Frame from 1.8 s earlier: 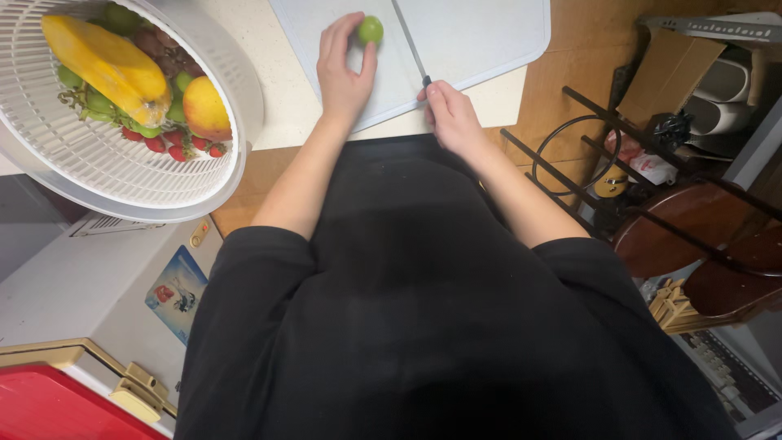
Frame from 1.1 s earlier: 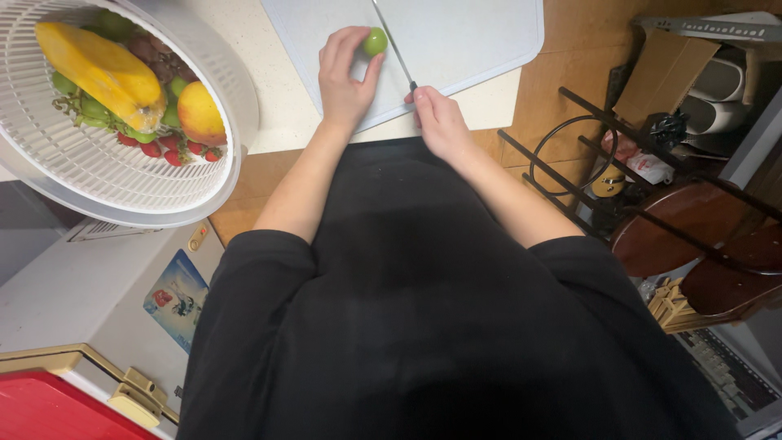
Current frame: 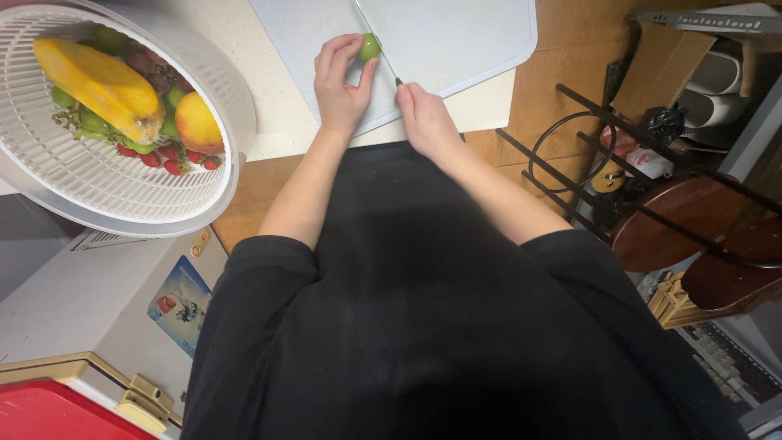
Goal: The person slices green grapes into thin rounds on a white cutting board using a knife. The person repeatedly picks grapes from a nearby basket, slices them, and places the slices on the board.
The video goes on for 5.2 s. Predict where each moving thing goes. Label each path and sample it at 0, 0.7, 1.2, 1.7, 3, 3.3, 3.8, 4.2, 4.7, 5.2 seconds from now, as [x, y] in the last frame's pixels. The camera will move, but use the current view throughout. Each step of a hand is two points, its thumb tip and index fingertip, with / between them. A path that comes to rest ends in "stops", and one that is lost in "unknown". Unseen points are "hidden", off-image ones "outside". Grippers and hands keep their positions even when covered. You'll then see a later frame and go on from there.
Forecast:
black-handled knife: [386, 59] [428, 79] [469, 21] [468, 23] [391, 62] [392, 63] [389, 60] [385, 53] [389, 65] [401, 57]
green grape: [368, 48] [357, 44] [405, 40] [362, 55] [367, 34] [366, 35] [366, 34] [363, 34] stops
left hand: [373, 60]/[361, 42] [369, 56]/[343, 19] [404, 46]/[407, 34] outside [370, 47]/[359, 29] [369, 48]/[358, 32] [370, 47]/[357, 32] [369, 45]/[357, 33] [365, 43]/[354, 29] [364, 41]/[351, 24]
right hand: [402, 86]/[399, 99] [443, 105]/[448, 106] [474, 57]/[472, 64] [473, 56]/[466, 68] [406, 91]/[402, 101] [405, 89]/[402, 98] [402, 83]/[399, 94] [400, 78]/[398, 89] [403, 90]/[408, 104] [417, 88]/[415, 102]

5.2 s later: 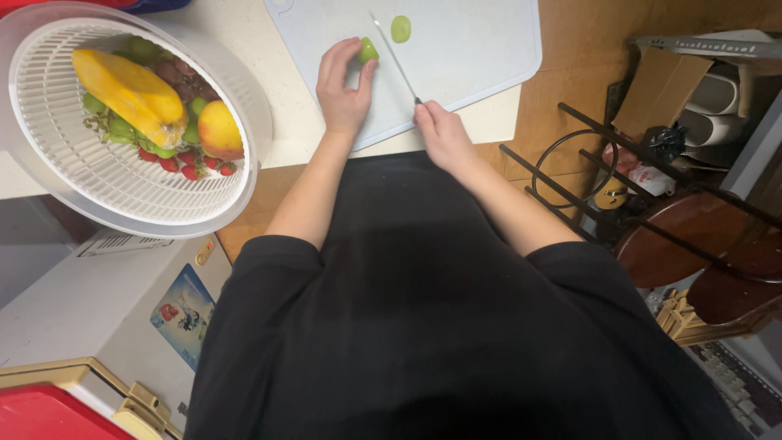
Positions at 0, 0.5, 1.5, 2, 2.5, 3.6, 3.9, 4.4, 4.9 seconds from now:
black-handled knife: [404, 77] [388, 78] [408, 81] [386, 79] [386, 79] [396, 92] [406, 74] [396, 86] [400, 78]
right hand: [419, 106]/[418, 120] [405, 104]/[405, 119] [422, 107]/[424, 125] [403, 105]/[408, 116] [402, 104]/[409, 116] [411, 117]/[418, 129] [419, 102]/[424, 120] [411, 110]/[417, 124] [413, 101]/[421, 117]

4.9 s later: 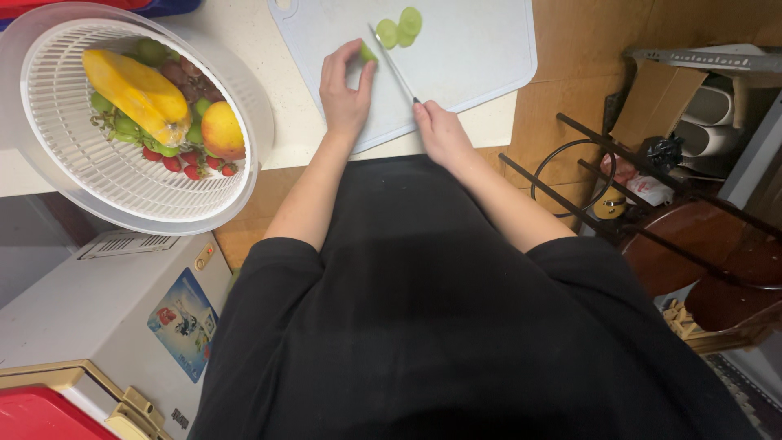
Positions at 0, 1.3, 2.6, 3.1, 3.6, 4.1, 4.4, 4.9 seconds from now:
black-handled knife: [403, 82] [396, 83] [412, 87] [439, 72] [427, 78] [402, 83] [401, 81] [401, 87]
green grape: [367, 53] [371, 53] [365, 53] [370, 53] [374, 52] [381, 59] stops
left hand: [370, 63]/[358, 46] [372, 63]/[365, 54] [367, 60]/[361, 47] [372, 62]/[367, 46] [374, 58]/[365, 52] [382, 64]/[377, 68] [383, 66]/[370, 51] [380, 68]/[370, 50]
right hand: [416, 104]/[423, 120] [410, 109]/[417, 121] [425, 111]/[429, 126] [447, 99]/[444, 121] [439, 105]/[438, 125] [416, 107]/[419, 129] stops

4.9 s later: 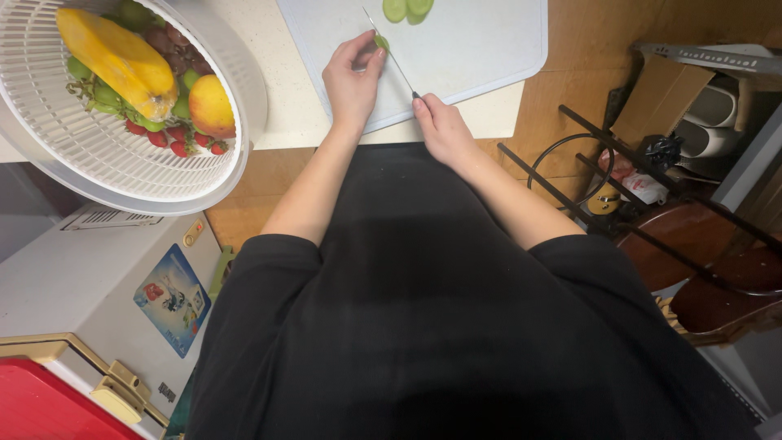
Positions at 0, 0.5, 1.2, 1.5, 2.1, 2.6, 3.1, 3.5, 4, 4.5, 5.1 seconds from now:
black-handled knife: [402, 73] [399, 70] [400, 73] [404, 80] [464, 85] [511, 67] [519, 57] [513, 49] [515, 42] stops
green grape: [380, 43] [380, 40] [380, 38] [380, 42] [370, 30] hidden hidden hidden hidden hidden hidden
stack of green grape slices: [409, 9] [409, 9] [409, 9] [409, 9] [409, 9] [412, 7] [378, 25] [385, 49] [370, 49] [410, 41] [401, 10]
left hand: [381, 51]/[372, 32] [382, 50]/[374, 30] [381, 47]/[374, 30] [380, 47]/[375, 30] [368, 33]/[364, 19] [387, 27]/outside [378, 39]/[369, 3] [379, 60]/[379, 21] [377, 49]/[365, 20] [413, 39]/[403, 3] [410, 1]/outside
right hand: [416, 101]/[420, 113] [412, 97]/[417, 111] [413, 100]/[419, 114] [416, 104]/[420, 120] [476, 114]/[473, 137] [522, 102]/[515, 125] [537, 88]/[534, 111] [533, 78]/[532, 103] [535, 73]/[533, 98] stops

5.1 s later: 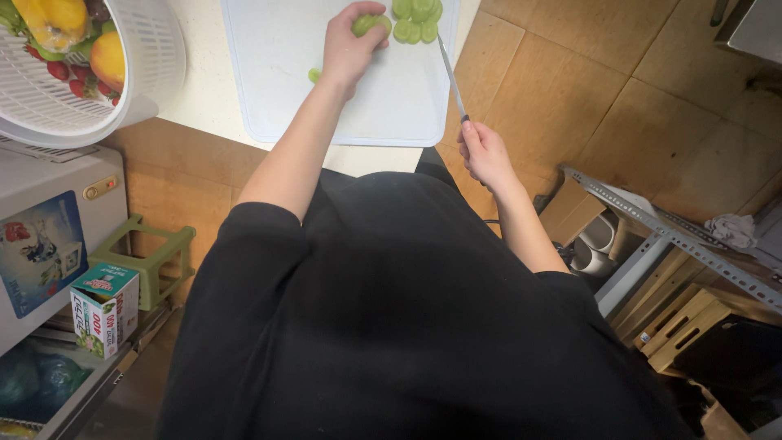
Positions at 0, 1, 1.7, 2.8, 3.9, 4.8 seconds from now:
black-handled knife: [457, 94] [460, 88] [468, 104] [402, 91] [323, 84] [320, 89]
stack of green grape slices: [373, 26] [403, 5] stops
small grape end slice: [315, 76] [315, 76] [367, 6] hidden hidden hidden
bunch of green grapes: outside outside outside outside outside [115, 15]
left hand: [384, 31]/[383, 11] [308, 62]/[301, 44] [367, 9]/[358, 6] [442, 337]/[415, 283] [106, 4]/outside [118, 16]/outside
right hand: [467, 123]/[462, 144] [469, 117]/[463, 138] [475, 135]/[467, 153] [419, 118]/[421, 137] [332, 113]/[330, 134] [328, 118]/[327, 137]

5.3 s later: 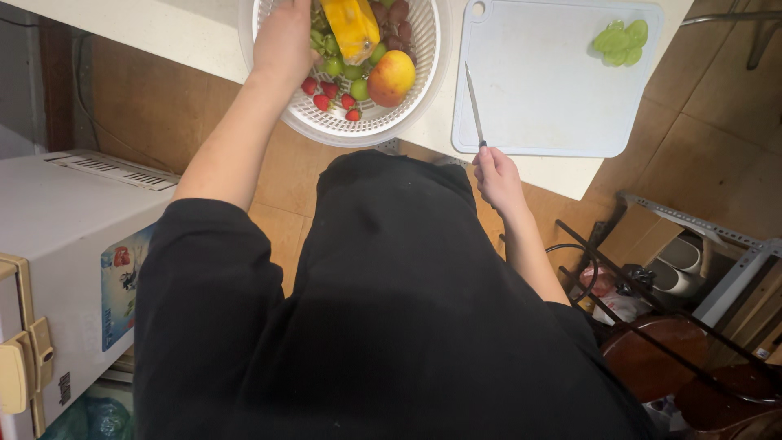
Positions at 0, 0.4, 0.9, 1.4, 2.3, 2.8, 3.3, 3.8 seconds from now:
black-handled knife: [478, 122] [471, 125] [474, 126] [476, 121] [384, 97] [358, 94] [515, 112] [541, 125]
green grape: hidden hidden [297, 18] [296, 19] [296, 21] outside [457, 86] [526, 89]
bunch of green grapes: [332, 59] [341, 59] [323, 48] [319, 59] [315, 52] [309, 46] [275, 56] [275, 56]
left hand: [314, 59]/[307, 2] [324, 45]/[316, 17] [316, 33]/outside [315, 39]/outside [307, 36]/[294, 2] outside [457, 96]/[461, 67] [527, 97]/[524, 81]
right hand: [484, 148]/[476, 165] [479, 150]/[472, 169] [479, 152]/[472, 170] [482, 150]/[474, 168] [409, 123]/[402, 151] [372, 102]/[364, 126] [521, 127]/[499, 141] [546, 146]/[529, 154]

